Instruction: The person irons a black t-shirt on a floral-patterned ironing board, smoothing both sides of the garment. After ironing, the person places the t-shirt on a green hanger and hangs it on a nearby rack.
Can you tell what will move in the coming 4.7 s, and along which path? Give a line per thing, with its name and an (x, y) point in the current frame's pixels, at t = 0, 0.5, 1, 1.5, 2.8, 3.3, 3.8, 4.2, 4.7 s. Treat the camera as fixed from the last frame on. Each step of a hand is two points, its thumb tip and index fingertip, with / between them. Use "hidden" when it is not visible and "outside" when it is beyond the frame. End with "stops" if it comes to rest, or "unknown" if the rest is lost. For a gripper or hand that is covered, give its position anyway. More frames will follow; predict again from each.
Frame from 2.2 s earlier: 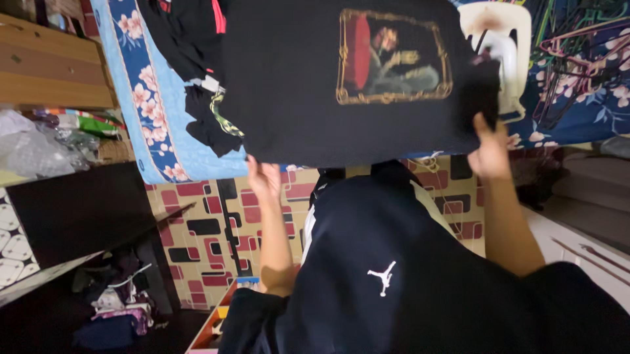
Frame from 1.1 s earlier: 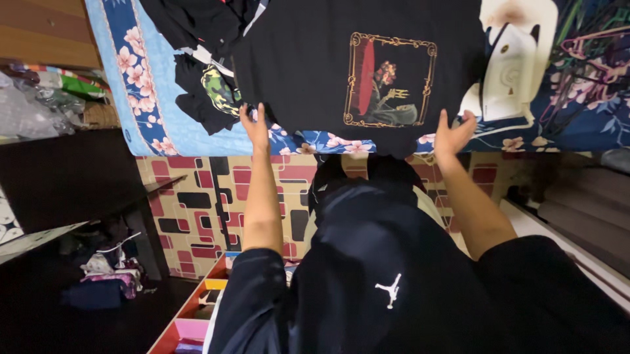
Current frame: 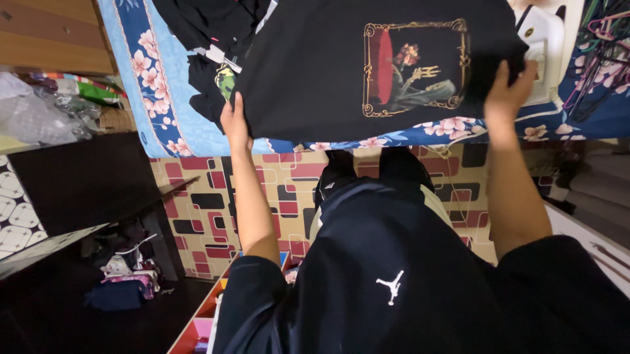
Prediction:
black t-shirt with gold-framed print: (369, 69) (363, 92) (359, 76) (360, 67) (359, 69) (359, 80) (362, 81) (366, 77) (358, 77)
left hand: (237, 95)/(242, 90) (261, 140)/(264, 143) (269, 116)/(260, 109) (352, 26)/(347, 16) (309, 22)/outside (241, 45)/(235, 57) (231, 35)/(236, 42) (248, 35)/(238, 24) (357, 44)/(361, 24)
right hand: (504, 63)/(528, 56) (469, 118)/(479, 116) (475, 113)/(487, 100) outside (480, 40)/(485, 37) (422, 82)/(430, 78) (398, 107)/(407, 96) (452, 93)/(455, 90) (471, 60)/(477, 63)

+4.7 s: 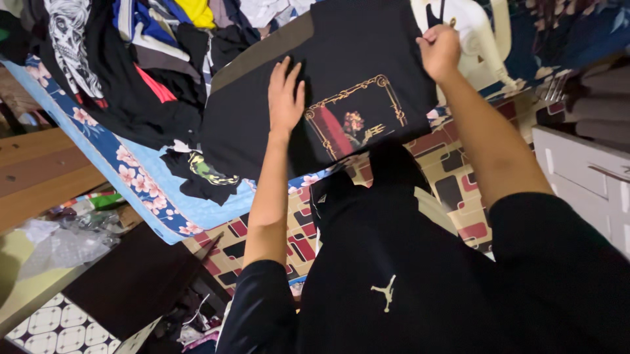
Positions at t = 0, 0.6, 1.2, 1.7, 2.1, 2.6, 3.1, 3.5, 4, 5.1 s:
white clothes iron: (471, 44) (470, 33) (497, 33) (364, 85) (386, 63) (418, 67) (417, 57) (345, 106) (325, 83) (364, 71)
left hand: (301, 82)/(296, 64) (303, 88)/(297, 67) (308, 107)/(293, 86) (310, 111)/(302, 84) (310, 110)/(303, 86) (310, 112)/(303, 85) (312, 112)/(301, 86) (314, 111)/(291, 90) stops
right hand: (421, 37)/(427, 37) (445, 37)/(456, 25) (505, 10)/outside (352, 78)/(360, 54) (381, 52)/(395, 33) (418, 48)/(435, 34) (414, 41)/(436, 14) (340, 102)/(348, 78) (325, 69)/(338, 50) (367, 59)/(382, 40)

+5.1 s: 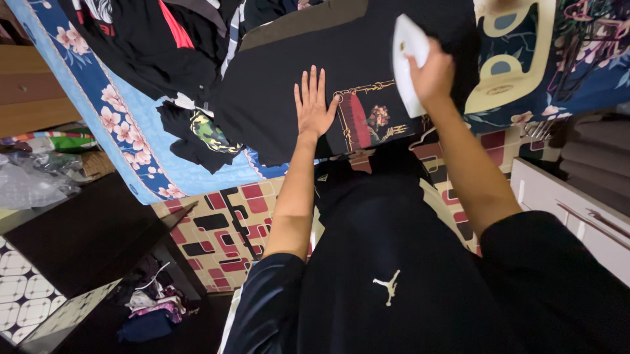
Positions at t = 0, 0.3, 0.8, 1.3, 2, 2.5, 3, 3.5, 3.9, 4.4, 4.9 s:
white clothes iron: (411, 65) (386, 99) (382, 67) (357, 92) (336, 89) (389, 60) (342, 78) (426, 61) (453, 59) (341, 97) (301, 105)
left hand: (338, 98)/(321, 71) (338, 99)/(315, 72) (330, 120)/(296, 96) (328, 122)/(292, 101) (309, 120)/(292, 99) (309, 121)/(292, 100) (310, 123)/(290, 99) (309, 123)/(290, 101) (310, 123)/(291, 100) (246, 128)/(228, 134) (241, 128)/(250, 135)
right hand: (406, 56)/(426, 41) (370, 109)/(373, 85) (367, 65)/(376, 42) (345, 101)/(346, 79) (321, 100)/(321, 76) (378, 53)/(398, 35) (326, 79)/(339, 58) (421, 50)/(444, 42) (448, 44)/(468, 37) (327, 97)/(333, 71) (288, 119)/(285, 95)

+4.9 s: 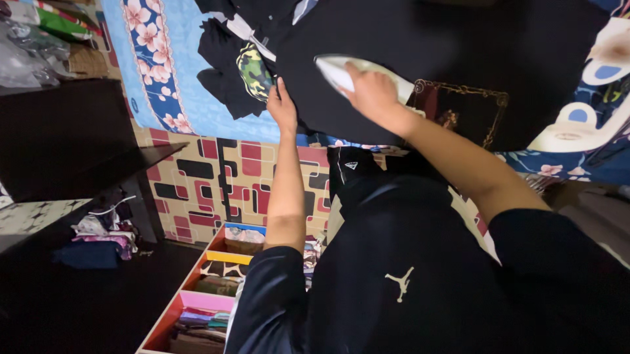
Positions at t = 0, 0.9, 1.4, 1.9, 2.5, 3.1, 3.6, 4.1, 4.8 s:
white clothes iron: (362, 79) (334, 83) (361, 44) (385, 44) (427, 30) (518, 51) (629, 104) outside outside
left hand: (280, 79)/(285, 91) (279, 82)/(288, 90) (281, 80)/(273, 72) (335, 6)/outside outside outside (343, 41)/(329, 17) (437, 104)/(443, 86) (442, 112)/(449, 95)
right hand: (342, 89)/(349, 62) (319, 101)/(322, 77) (348, 38)/(367, 17) (355, 53)/(374, 30) (389, 41)/(413, 20) (470, 49)/(496, 41) (565, 96)/(586, 94) (576, 82)/(603, 84) (578, 70)/(604, 68)

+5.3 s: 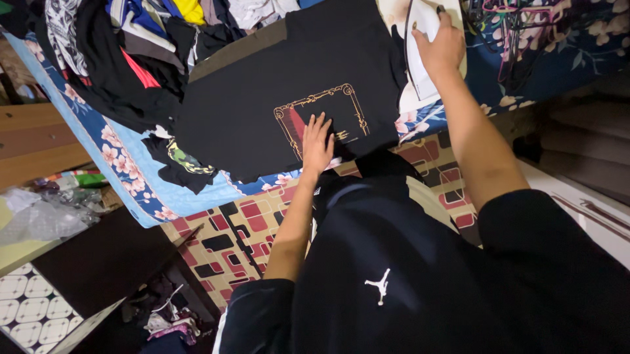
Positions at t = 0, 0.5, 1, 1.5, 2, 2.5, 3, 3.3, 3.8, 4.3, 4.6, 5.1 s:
black t-shirt with gold-framed print: (293, 94) (290, 98) (288, 87) (270, 81) (259, 81) (245, 82) (243, 93) (246, 91) (253, 91) (258, 93) (260, 111) (279, 135)
white clothes iron: (427, 47) (396, 58) stops
left hand: (332, 135)/(330, 120) (298, 168)/(296, 161) (273, 165)/(275, 161) (275, 154)/(277, 147) (271, 143)/(273, 136) (270, 138)/(282, 142) (226, 127)/(270, 121) (229, 123)/(264, 121) (235, 126)/(250, 117) (204, 145)/(201, 126) (212, 148)/(180, 128) (274, 141)/(247, 122)
right hand: (415, 32)/(441, 12) (386, 119)/(399, 110) (369, 123)/(378, 116) (359, 103)/(358, 101) (325, 93)/(327, 95) (294, 87)/(294, 87) (297, 100)/(288, 107) (310, 104)/(297, 110) (335, 91)/(321, 93) (335, 97)/(315, 92) (329, 99)/(296, 96) (339, 119)/(301, 120)

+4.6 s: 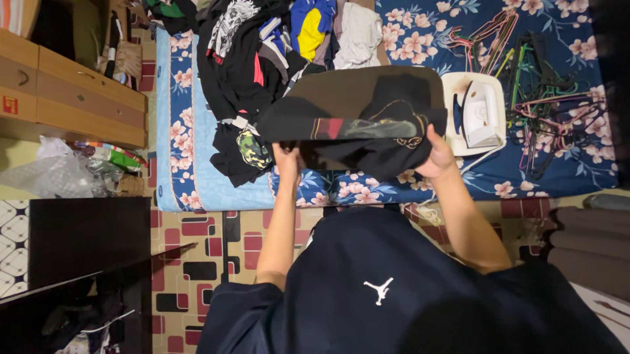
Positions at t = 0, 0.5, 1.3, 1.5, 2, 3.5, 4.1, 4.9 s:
black t-shirt with gold-framed print: (356, 133) (367, 152) (414, 189) (407, 178) (387, 132) (373, 136) (380, 138) (380, 127)
left hand: (299, 152)/(282, 129) (356, 160)/(343, 137) (328, 161)/(326, 170) (321, 155)/(318, 160) (340, 71)/(331, 79) (331, 197)/(328, 194) (301, 179)/(297, 172) (290, 163)/(289, 175)
right hand: (431, 124)/(401, 120) (432, 143)/(400, 138) (511, 195)/(503, 174) (492, 182)/(485, 174) (485, 122)/(477, 122) (437, 169)/(448, 165) (475, 163)/(470, 161) (460, 157)/(458, 156)

